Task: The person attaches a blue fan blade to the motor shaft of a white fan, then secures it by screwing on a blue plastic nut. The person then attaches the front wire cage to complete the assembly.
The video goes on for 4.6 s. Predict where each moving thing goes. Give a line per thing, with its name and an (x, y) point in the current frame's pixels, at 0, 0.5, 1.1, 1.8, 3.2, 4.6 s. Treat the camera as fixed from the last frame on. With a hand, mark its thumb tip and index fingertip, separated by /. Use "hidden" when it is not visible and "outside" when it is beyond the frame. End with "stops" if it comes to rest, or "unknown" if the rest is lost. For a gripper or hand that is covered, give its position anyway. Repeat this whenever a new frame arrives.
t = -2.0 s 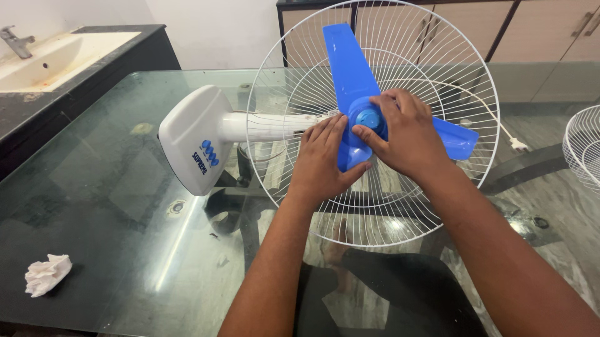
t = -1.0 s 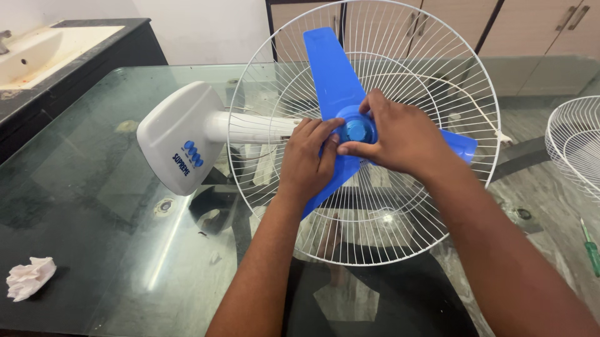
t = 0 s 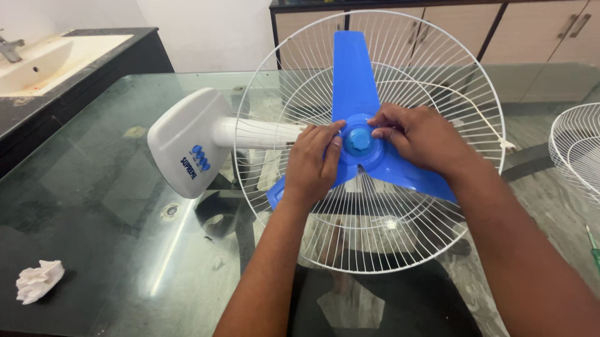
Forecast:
blue three-blade fan propeller: (358, 124) (356, 124) (356, 121) (358, 126) (367, 120) (371, 122)
left hand: (337, 138)/(341, 123) (337, 135)/(332, 111) (335, 134)/(331, 111) (342, 138)/(331, 113) (366, 153)/(364, 115) (366, 154)/(352, 100)
right hand: (374, 140)/(373, 122) (361, 155)/(375, 124) (351, 157)/(372, 127) (363, 148)/(372, 124) (454, 127)/(445, 102) (412, 138)/(403, 132)

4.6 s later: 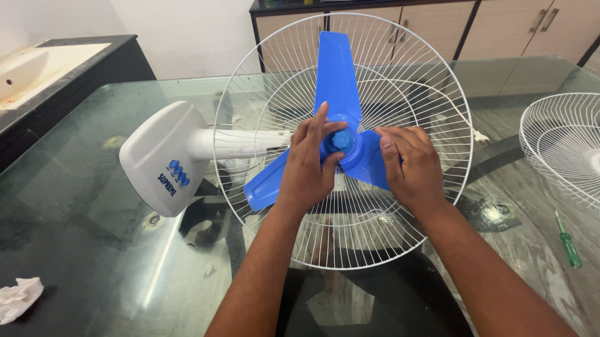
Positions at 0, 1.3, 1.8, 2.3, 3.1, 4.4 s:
left hand: (341, 156)/(323, 103) (347, 158)/(327, 110) (343, 156)/(333, 113) (336, 156)/(334, 113) (339, 159)/(322, 111) (346, 161)/(319, 110)

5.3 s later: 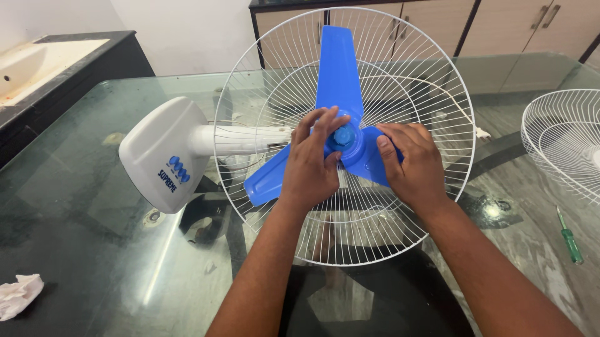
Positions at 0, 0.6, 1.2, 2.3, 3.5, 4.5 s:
blue three-blade fan propeller: (347, 120) (345, 118) (348, 119) (343, 111) (331, 127) (335, 123)
blue plastic nut: (343, 137) (343, 137) (343, 134) (339, 122) stops
white fan body with rear wire cage: (278, 139) (278, 139) (278, 137) (276, 134) (266, 132) (266, 132)
left hand: (336, 154)/(332, 107) (342, 153)/(328, 105) (335, 150)/(334, 105) (336, 156)/(323, 109) (293, 136)/(280, 112) (336, 154)/(307, 119)
right hand: (378, 137)/(377, 127) (379, 137)/(378, 128) (364, 174)/(365, 120) (355, 177)/(374, 128) (349, 143)/(367, 117) (336, 133)/(356, 118)

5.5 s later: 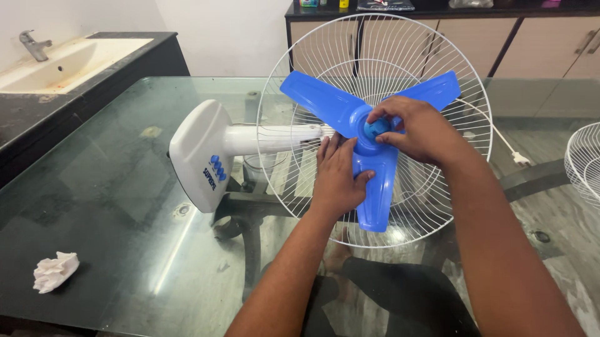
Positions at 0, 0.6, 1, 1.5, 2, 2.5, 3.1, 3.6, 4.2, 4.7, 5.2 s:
right hand: (377, 143)/(373, 120) (374, 142)/(367, 123) (374, 140)/(370, 120) (373, 138)/(374, 119) (374, 139)/(372, 119) (373, 139)/(377, 117) (370, 141)/(382, 117) (360, 140)/(379, 116) (372, 144)/(395, 104) (365, 141)/(385, 120) (367, 144)/(382, 116)

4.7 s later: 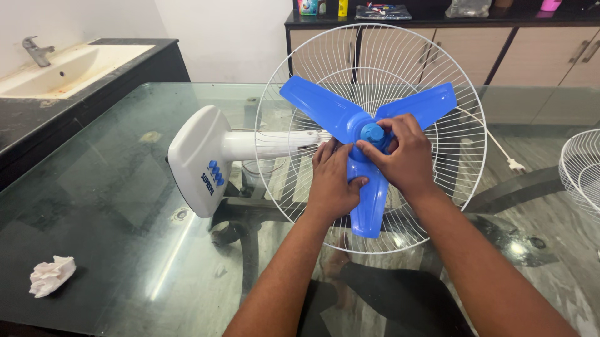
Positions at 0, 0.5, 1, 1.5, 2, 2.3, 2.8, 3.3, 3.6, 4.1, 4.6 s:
right hand: (359, 146)/(379, 125) (361, 149)/(376, 122) (361, 153)/(384, 121) (364, 152)/(380, 122) (364, 153)/(376, 124) (365, 153)/(371, 123) (366, 154)/(371, 122) (367, 153)/(370, 121) (362, 153)/(377, 122) (384, 132)/(391, 118) (360, 143)/(368, 124)

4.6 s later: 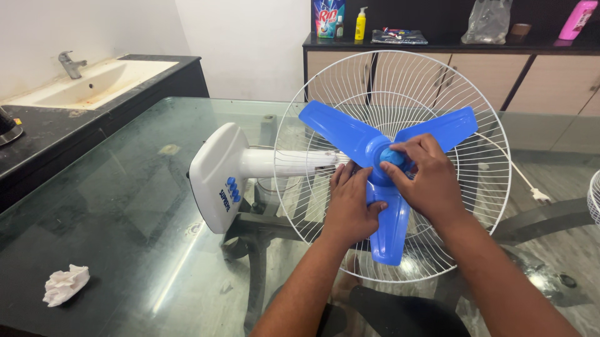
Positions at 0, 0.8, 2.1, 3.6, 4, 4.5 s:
blue plastic nut: (392, 157) (392, 157) (393, 162) (393, 162) (395, 163) (388, 173)
right hand: (382, 169)/(391, 151) (385, 170)/(393, 146) (390, 173)/(385, 150) (384, 172)/(386, 152) (381, 171)/(391, 148) (378, 185)/(378, 174)

